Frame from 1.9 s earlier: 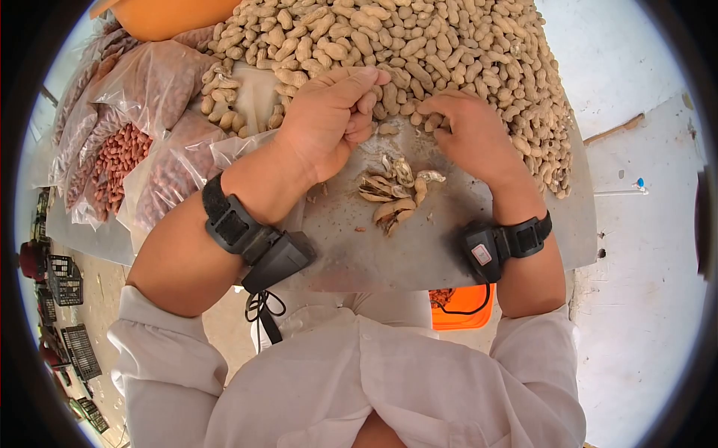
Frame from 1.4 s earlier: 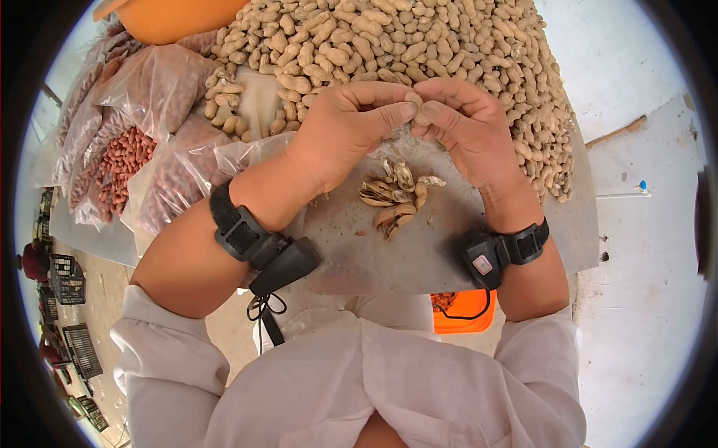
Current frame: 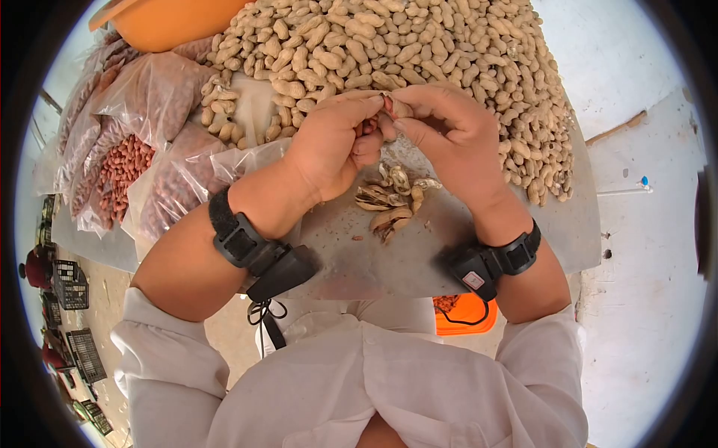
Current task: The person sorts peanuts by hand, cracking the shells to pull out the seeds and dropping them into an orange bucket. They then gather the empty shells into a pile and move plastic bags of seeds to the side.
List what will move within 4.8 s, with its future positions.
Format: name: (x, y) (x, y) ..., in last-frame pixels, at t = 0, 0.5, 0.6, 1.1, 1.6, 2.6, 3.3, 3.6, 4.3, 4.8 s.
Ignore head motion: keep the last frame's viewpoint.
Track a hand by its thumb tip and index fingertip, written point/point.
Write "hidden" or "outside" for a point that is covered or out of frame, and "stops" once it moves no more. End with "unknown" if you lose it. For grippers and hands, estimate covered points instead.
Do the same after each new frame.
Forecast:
peanut pod: (399, 109) (398, 118) (403, 118) (389, 170) hidden hidden hidden hidden hidden hidden
peanut pod: hidden hidden hidden hidden (413, 125) (399, 119) (413, 106) (407, 109) (399, 115) hidden
handful of red peanut seeds: (368, 128) (369, 140) (364, 136) (336, 113) (354, 118) (364, 123) (367, 128) (369, 131) (364, 129) hidden
left hand: (377, 98)/(389, 111) (386, 114)/(391, 129) (393, 124)/(397, 138) (353, 76)/(380, 81) (370, 87)/(389, 91) (395, 125)/(400, 132) (391, 101)/(407, 111) (384, 99)/(402, 105) (378, 100)/(387, 112) (358, 76)/(372, 81)
right hand: (404, 124)/(401, 100) (412, 124)/(399, 108) (419, 124)/(404, 109) (427, 146)/(410, 136) (418, 129)/(410, 117) (401, 134)/(397, 111) (414, 118)/(411, 93) (414, 120)/(408, 99) (417, 122)/(403, 106) (434, 122)/(432, 109)

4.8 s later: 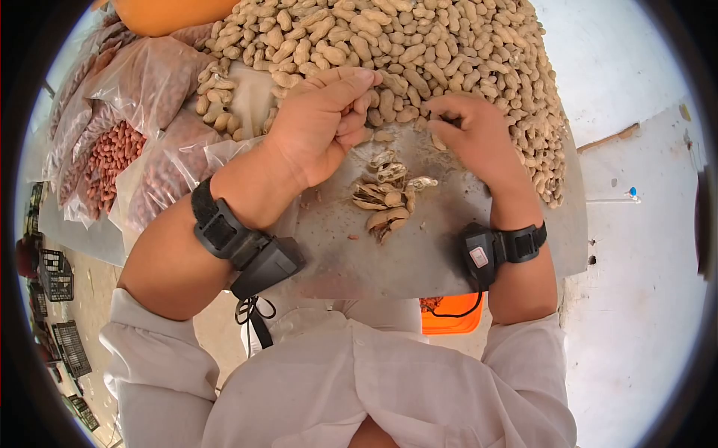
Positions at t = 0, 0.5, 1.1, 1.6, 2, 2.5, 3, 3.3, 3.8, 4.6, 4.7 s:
peanut pod: hidden (409, 121) (411, 101) (406, 108) (406, 116) (404, 120) (408, 105) (408, 104) (420, 99) (388, 110) (388, 111)
left hand: (365, 74)/(379, 80) (374, 80)/(385, 86) (405, 109)/(411, 98) (404, 118)/(408, 109) (405, 124)/(410, 116) (399, 127)/(402, 127) (404, 109)/(403, 115) (402, 106)/(404, 109) (399, 97)/(412, 94) (376, 97)/(379, 110) (376, 98)/(377, 111)
right hand: (435, 125)/(433, 111) (417, 123)/(412, 109) (418, 114)/(414, 96) (411, 121)/(405, 97) (415, 132)/(403, 108) (410, 133)/(401, 112) (416, 114)/(405, 96) (422, 110)/(409, 96) (423, 110)/(421, 91) (411, 123)/(398, 108) (411, 123)/(397, 110)

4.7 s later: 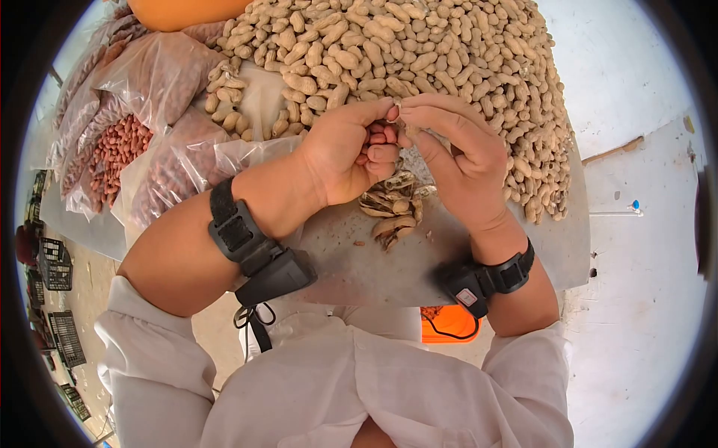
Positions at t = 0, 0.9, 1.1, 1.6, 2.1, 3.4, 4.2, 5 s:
peanut pod: (401, 119) (422, 123) (432, 121) (393, 187) hidden hidden hidden hidden
peanut pod: hidden hidden hidden hidden (390, 144) (415, 116) (421, 106) hidden
handful of red peanut seeds: (376, 134) (385, 154) (383, 146) (351, 98) (352, 102) (378, 114) (381, 126) (350, 103)
left hand: (389, 104)/(390, 119) (399, 106)/(414, 137) (398, 101)/(410, 132) (359, 62)/(378, 78) (360, 60)/(381, 80) (407, 119)/(407, 113) (396, 96)/(410, 112) (361, 62)/(380, 72)
right hand: (424, 132)/(411, 118) (426, 130)/(423, 110) (435, 127)/(429, 108) (408, 178)/(397, 165) (402, 149)/(394, 140) (423, 124)/(420, 126) (434, 118)/(430, 107) (399, 153)/(397, 147)

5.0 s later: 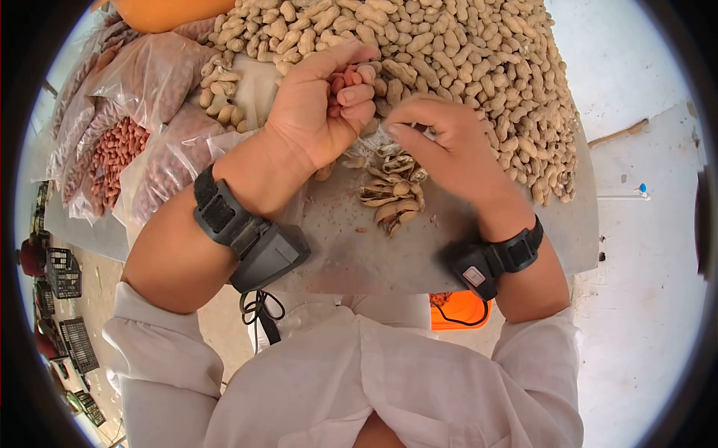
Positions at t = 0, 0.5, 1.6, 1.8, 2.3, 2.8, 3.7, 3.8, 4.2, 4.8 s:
peanut pod: hidden (373, 134) (415, 86) (412, 90) (415, 101) (419, 90) hidden hidden hidden hidden
handful of red peanut seeds: (342, 86) (344, 90) (366, 92) (370, 92) (374, 98) hidden hidden hidden hidden (347, 132)
left hand: (351, 44)/(372, 52) (363, 58)/(376, 49) (407, 90)/(411, 86) (406, 95)/(407, 92) (404, 102)/(404, 106) (401, 85)/(407, 95) (391, 69)/(405, 80) (378, 53)/(393, 68) (396, 31)/(402, 40) outside/(391, 17)
right hand: (396, 134)/(394, 128) (391, 139)/(380, 129) (426, 99)/(425, 85) (422, 105)/(420, 90) (434, 92)/(422, 88) (429, 97)/(427, 87) (431, 134)/(428, 124) (430, 146)/(424, 138) (435, 52)/(366, 48) (392, 95)/(344, 84)

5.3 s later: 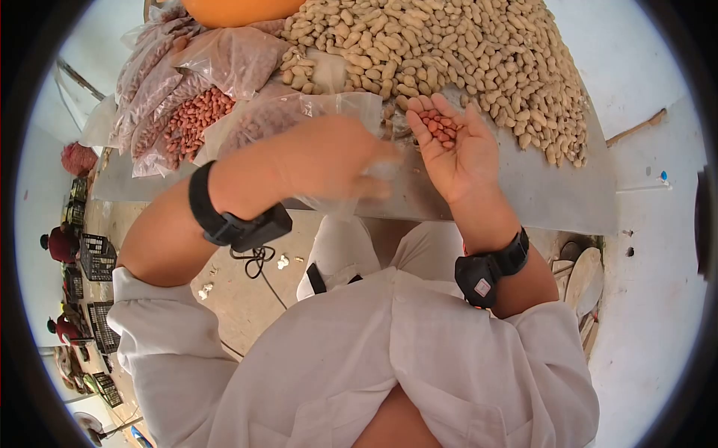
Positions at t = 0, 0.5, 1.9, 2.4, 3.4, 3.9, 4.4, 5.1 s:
peanut pod: hidden hidden hidden hidden hidden (445, 79) (438, 64) (438, 61)
handful of red peanut seeds: (439, 127) (419, 132) (323, 126) hidden hidden hidden hidden hidden
clear plastic bag of seeds: (280, 125) (293, 143) (295, 121) (274, 109) stops
left hand: (381, 178)/(379, 161) (351, 112)/(361, 100) (306, 68)/(318, 53) (445, 29)/(454, 23) (424, 52)/(431, 47) (430, 59)/(433, 52) (437, 62)/(441, 53) (437, 61)/(439, 58)
right hand: (470, 106)/(436, 101) (451, 103)/(409, 101) (404, 30)/(389, 36) (456, 68)/(454, 61) (446, 80)/(440, 72) (446, 79)/(445, 71) (446, 67)/(441, 55) (447, 66)/(446, 58)

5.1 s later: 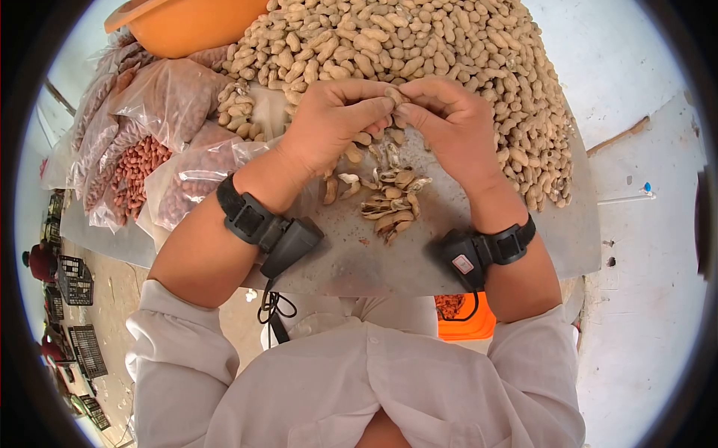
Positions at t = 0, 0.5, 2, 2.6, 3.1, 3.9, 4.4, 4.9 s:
peanut pod: (395, 97) (396, 106) (399, 105) (413, 87) (391, 102) (379, 184) stops
peanut pod: hidden hidden hidden hidden hidden (394, 134) (402, 100) (393, 104)
left hand: (390, 103)/(395, 96) (388, 109)/(393, 113) (396, 101)/(395, 114) (393, 92)/(403, 112) (366, 91)/(381, 104) (347, 73)/(372, 78) (397, 101)/(403, 98) (388, 106)/(392, 104)
right hand: (404, 109)/(403, 98) (406, 119)/(404, 110) (403, 114)/(397, 104) (418, 89)/(399, 99) (396, 112)/(394, 98) (400, 139)/(405, 133) (410, 107)/(406, 95) (404, 112)/(400, 105)

